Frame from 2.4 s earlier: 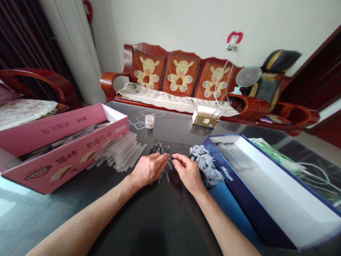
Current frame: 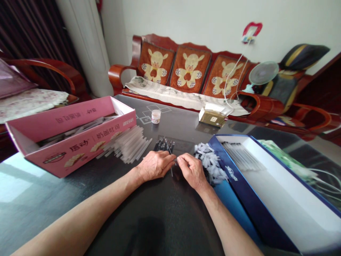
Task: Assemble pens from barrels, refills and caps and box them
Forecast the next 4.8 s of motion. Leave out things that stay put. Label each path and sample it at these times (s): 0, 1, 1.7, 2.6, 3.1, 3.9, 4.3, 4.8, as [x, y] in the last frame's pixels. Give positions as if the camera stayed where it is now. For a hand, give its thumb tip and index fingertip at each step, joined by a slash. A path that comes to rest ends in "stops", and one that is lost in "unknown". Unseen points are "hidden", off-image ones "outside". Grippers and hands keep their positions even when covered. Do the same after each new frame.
translucent pen barrel: [175, 159] [154, 136] [161, 138] [176, 154] [175, 156] [173, 157] [173, 157] [179, 156]
translucent pen cap: hidden hidden [196, 163] [181, 152] [181, 155] [177, 158] [177, 157] hidden
left hand: [174, 162]/[176, 158] [161, 136]/[165, 136] [163, 139]/[164, 136] [175, 157]/[180, 153] [175, 158]/[180, 154] [173, 159]/[170, 164] [171, 159]/[170, 163] [172, 156]/[180, 149]
right hand: [179, 158]/[177, 164] [197, 146]/[192, 150] [200, 161]/[196, 162] [185, 153]/[186, 149] [184, 153]/[185, 150] [180, 155]/[182, 153] [180, 155]/[182, 154] [185, 159]/[181, 159]

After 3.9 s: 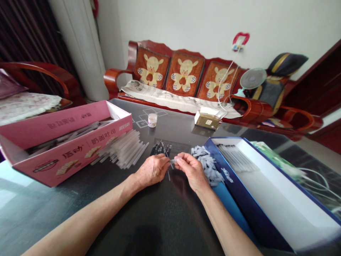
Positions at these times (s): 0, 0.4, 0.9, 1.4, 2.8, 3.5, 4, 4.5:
translucent pen barrel: [170, 161] [170, 161] [176, 160] [241, 151] hidden hidden hidden hidden
translucent pen barrel: hidden hidden hidden hidden hidden [143, 145] [144, 144] [155, 154]
thin pen refill: hidden hidden hidden hidden [168, 159] [167, 156] [171, 146] [183, 134]
left hand: [170, 164]/[167, 168] [168, 163]/[167, 167] [169, 161]/[177, 152] [152, 145]/[155, 138] [151, 153]/[149, 154] [149, 154]/[149, 156] [147, 152]/[152, 143] [157, 152]/[163, 150]
right hand: [177, 159]/[178, 157] [177, 159]/[179, 157] [182, 162]/[178, 163] [252, 159]/[248, 159] [172, 163]/[173, 165] [175, 162]/[175, 164] [176, 159]/[174, 157] [178, 157]/[175, 146]

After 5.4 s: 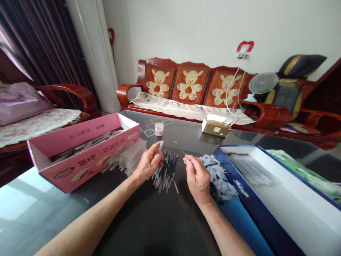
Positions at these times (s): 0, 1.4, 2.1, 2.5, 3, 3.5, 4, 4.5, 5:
translucent pen barrel: [160, 147] [174, 158] [172, 159] [173, 163] [172, 165] [173, 167] [174, 168] [160, 167] [160, 165]
thin pen refill: [181, 149] [180, 159] hidden hidden hidden hidden hidden hidden hidden
small black end plug: hidden hidden [187, 170] [177, 164] [175, 165] [176, 167] hidden hidden hidden
left hand: [161, 152]/[162, 142] [170, 164]/[177, 156] [170, 164]/[176, 156] [172, 167]/[176, 161] [172, 168]/[175, 166] [173, 170]/[173, 169] [173, 171]/[174, 170] [173, 171]/[174, 169] [174, 170]/[177, 166]
right hand: [189, 163]/[185, 157] [184, 160]/[181, 160] [188, 172]/[185, 171] [180, 164]/[180, 161] [176, 165]/[176, 163] [179, 167]/[177, 167] [178, 167]/[177, 170] [178, 165]/[177, 176] [177, 167]/[175, 171]

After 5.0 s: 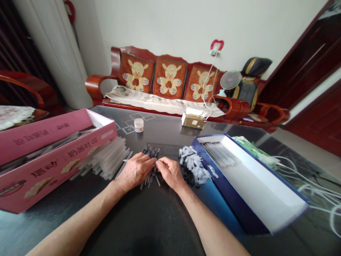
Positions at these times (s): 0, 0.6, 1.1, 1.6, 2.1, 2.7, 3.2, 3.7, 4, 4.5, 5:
translucent pen barrel: [140, 162] [142, 150] [139, 153] [146, 152] [152, 155] [156, 160] [154, 162] [153, 164] [155, 164] [159, 165] [217, 137]
translucent pen cap: hidden hidden hidden [181, 158] [172, 151] [163, 155] [159, 159] [157, 163] [158, 164] [167, 166] [228, 140]
left hand: [154, 165]/[157, 161] [143, 145]/[143, 147] [143, 148]/[143, 142] [150, 153]/[152, 149] [154, 157]/[157, 151] [157, 163]/[161, 158] [155, 164]/[152, 173] [153, 166]/[150, 172] [154, 167]/[151, 169] [156, 167]/[156, 162] [146, 157]/[150, 147]
right hand: [157, 162]/[156, 166] [155, 159]/[151, 168] [178, 153]/[173, 150] [184, 157]/[181, 157] [174, 151]/[169, 147] [166, 154]/[168, 152] [160, 158]/[161, 154] [159, 161]/[160, 158] [160, 162]/[160, 159] [160, 167]/[156, 165] [230, 146]/[226, 144]

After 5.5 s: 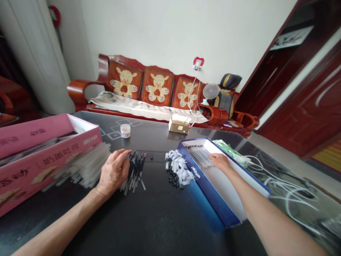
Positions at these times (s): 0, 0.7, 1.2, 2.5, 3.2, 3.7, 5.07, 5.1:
translucent pen barrel: hidden [106, 174] [114, 160] [137, 154] [137, 156] stops
thin pen refill: hidden hidden [142, 181] [149, 152] [149, 154] [145, 158] hidden hidden
left hand: [127, 159]/[130, 152] [110, 155]/[112, 156] [111, 170]/[115, 170] [126, 161]/[134, 151] [133, 161]/[137, 154] stops
right hand: [211, 156]/[209, 159] [181, 147]/[176, 146] [146, 168]/[145, 170] [161, 152]/[159, 150] [163, 150]/[161, 150] [157, 153]/[156, 151] [144, 171]/[141, 171] [143, 172]/[140, 172]

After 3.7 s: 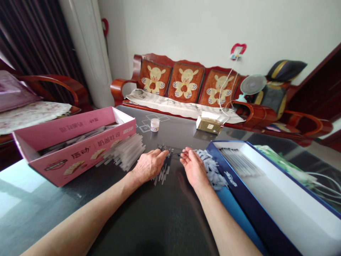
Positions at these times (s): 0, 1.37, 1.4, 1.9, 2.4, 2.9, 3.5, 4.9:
translucent pen barrel: [167, 154] [166, 153] [166, 153] [158, 156] [160, 153] stops
small black end plug: hidden [172, 166] [172, 166] [178, 152] [178, 153] [177, 154] [177, 154] hidden
left hand: [164, 158]/[168, 152] [163, 157]/[167, 151] [163, 157]/[167, 150] [172, 158]/[172, 156] [174, 155]/[176, 152] [173, 155]/[176, 153] [173, 156]/[174, 156] [173, 158]/[174, 159]
right hand: [190, 150]/[187, 149] [174, 166]/[170, 165] [173, 167]/[169, 167] [180, 153]/[179, 152] [180, 154]/[179, 152] [179, 155]/[178, 152] [178, 155]/[176, 154] [177, 156]/[174, 158]

